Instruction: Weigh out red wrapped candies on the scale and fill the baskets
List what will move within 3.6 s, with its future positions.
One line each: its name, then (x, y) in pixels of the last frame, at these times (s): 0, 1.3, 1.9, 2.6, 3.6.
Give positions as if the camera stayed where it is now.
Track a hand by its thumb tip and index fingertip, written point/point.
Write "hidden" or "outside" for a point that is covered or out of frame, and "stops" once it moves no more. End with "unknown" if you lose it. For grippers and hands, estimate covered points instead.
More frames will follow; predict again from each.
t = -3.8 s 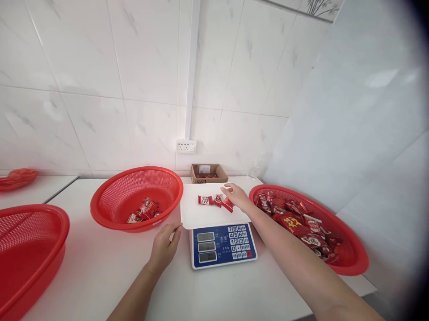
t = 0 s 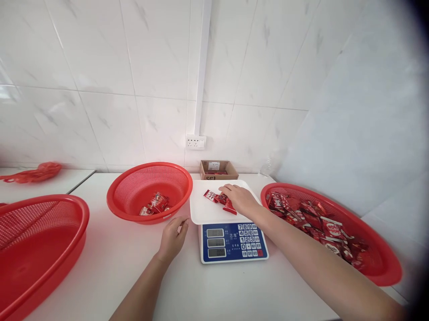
red candy packet with white label: hidden (228, 192) (222, 192) (216, 198) (216, 198)
right hand: (232, 195)/(219, 192) (233, 194)/(228, 183) (225, 195)/(223, 187) (240, 199)/(236, 191) (238, 211)/(234, 203)

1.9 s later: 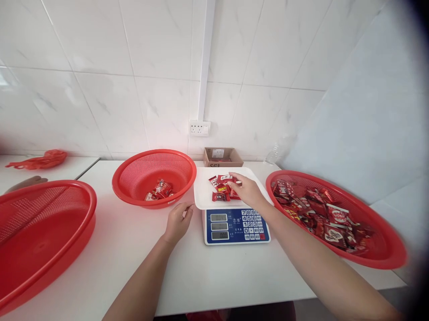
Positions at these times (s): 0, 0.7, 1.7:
right hand: (229, 182)/(228, 173) (245, 185)/(241, 178) (242, 197)/(238, 189)

